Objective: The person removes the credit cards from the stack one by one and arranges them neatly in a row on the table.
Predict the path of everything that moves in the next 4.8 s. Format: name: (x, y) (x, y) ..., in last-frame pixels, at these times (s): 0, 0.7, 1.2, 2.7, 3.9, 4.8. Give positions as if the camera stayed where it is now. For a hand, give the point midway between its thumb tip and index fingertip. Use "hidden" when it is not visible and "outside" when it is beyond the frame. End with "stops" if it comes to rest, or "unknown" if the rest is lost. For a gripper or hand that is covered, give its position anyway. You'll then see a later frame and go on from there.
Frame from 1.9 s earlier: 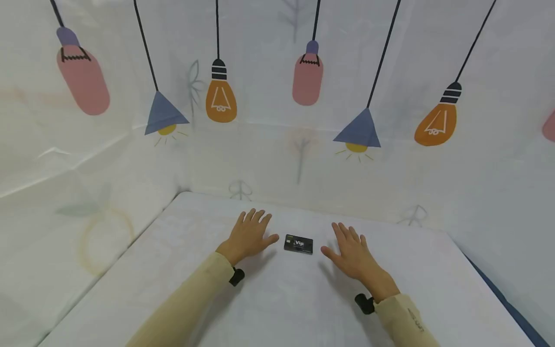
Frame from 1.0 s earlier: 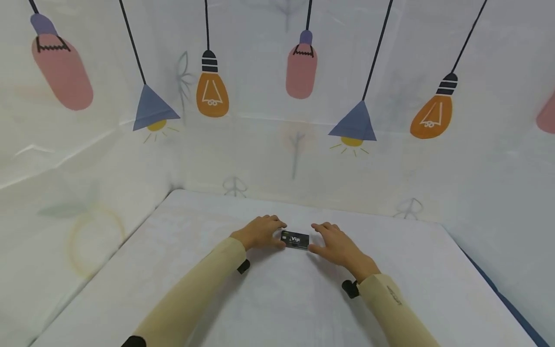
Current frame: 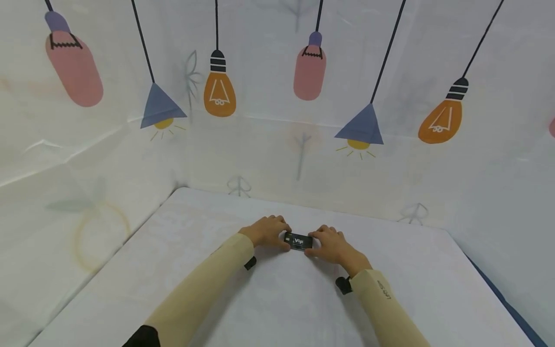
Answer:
black VIP card: (298, 241) (298, 240) (295, 236) (236, 238) (210, 252) (210, 254)
left hand: (291, 243) (291, 242) (288, 238) (227, 241) (199, 255) (201, 254)
right hand: (308, 248) (308, 246) (304, 244) (243, 246) (218, 260) (219, 256)

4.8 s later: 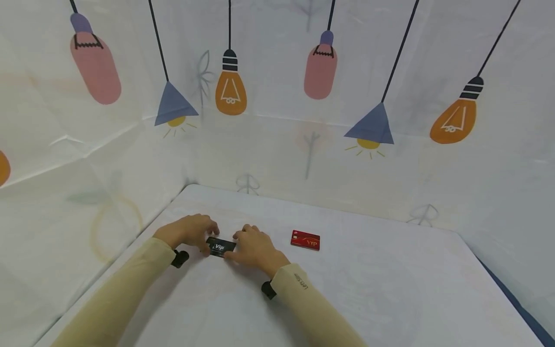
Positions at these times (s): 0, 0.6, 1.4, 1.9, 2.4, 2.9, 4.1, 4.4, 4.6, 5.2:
left hand: (210, 249) (239, 237) (274, 235) (286, 235) (294, 236) (300, 238) stops
right hand: (228, 251) (255, 238) (301, 232) (322, 232) (322, 241) (318, 244) stops

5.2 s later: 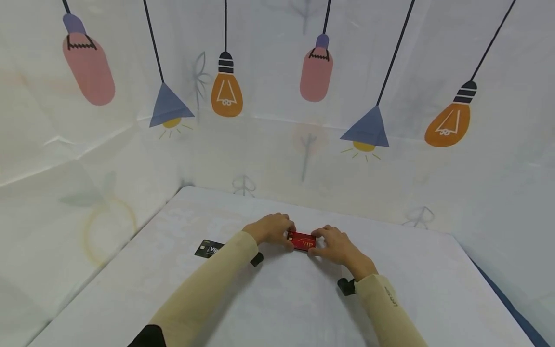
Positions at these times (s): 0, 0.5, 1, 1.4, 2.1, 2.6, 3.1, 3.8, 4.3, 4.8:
red VIP card: (302, 241) (297, 240) (291, 239) (283, 240) (266, 244) (251, 249) (246, 255) (245, 259) stops
left hand: (295, 243) (290, 242) (283, 241) (275, 241) (257, 245) (244, 250) (237, 256) stops
right hand: (311, 247) (306, 246) (300, 246) (293, 247) (275, 250) (262, 255) (255, 262) (253, 265) stops

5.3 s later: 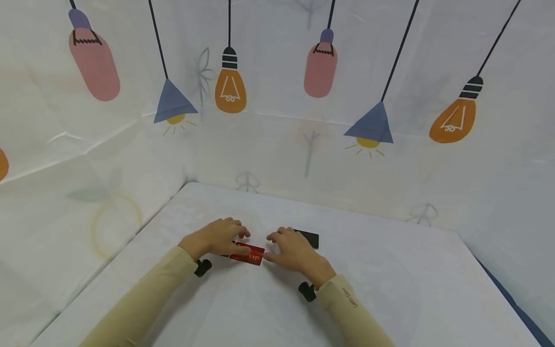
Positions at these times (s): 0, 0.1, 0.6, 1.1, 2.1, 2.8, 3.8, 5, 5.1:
left hand: (248, 247) (250, 245) (262, 239) (276, 237) (294, 238) stops
right hand: (265, 252) (268, 251) (280, 244) (299, 241) (316, 244) (313, 243) stops

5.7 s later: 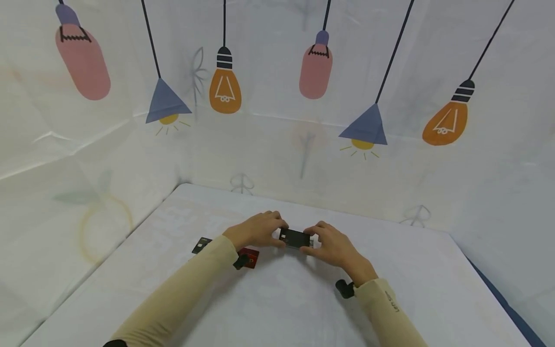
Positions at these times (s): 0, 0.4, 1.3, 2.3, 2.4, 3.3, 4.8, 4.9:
plain black card: (295, 238) (290, 240) (280, 253) (275, 262) stops
left hand: (287, 241) (282, 242) (271, 256) (266, 265) (266, 265) (265, 265) (293, 241) (293, 242)
right hand: (303, 245) (299, 248) (289, 263) (284, 270) (284, 271) (284, 272) (318, 248) (318, 247)

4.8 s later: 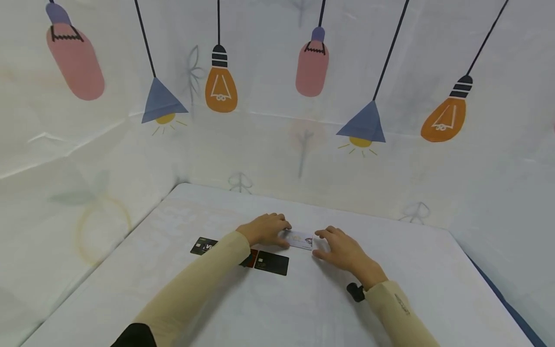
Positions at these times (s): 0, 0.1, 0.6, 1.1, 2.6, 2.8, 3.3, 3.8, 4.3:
white patterned card: (299, 240) (299, 240) (299, 240) (299, 240) (300, 239) (300, 239) (300, 238) (303, 242) (309, 247)

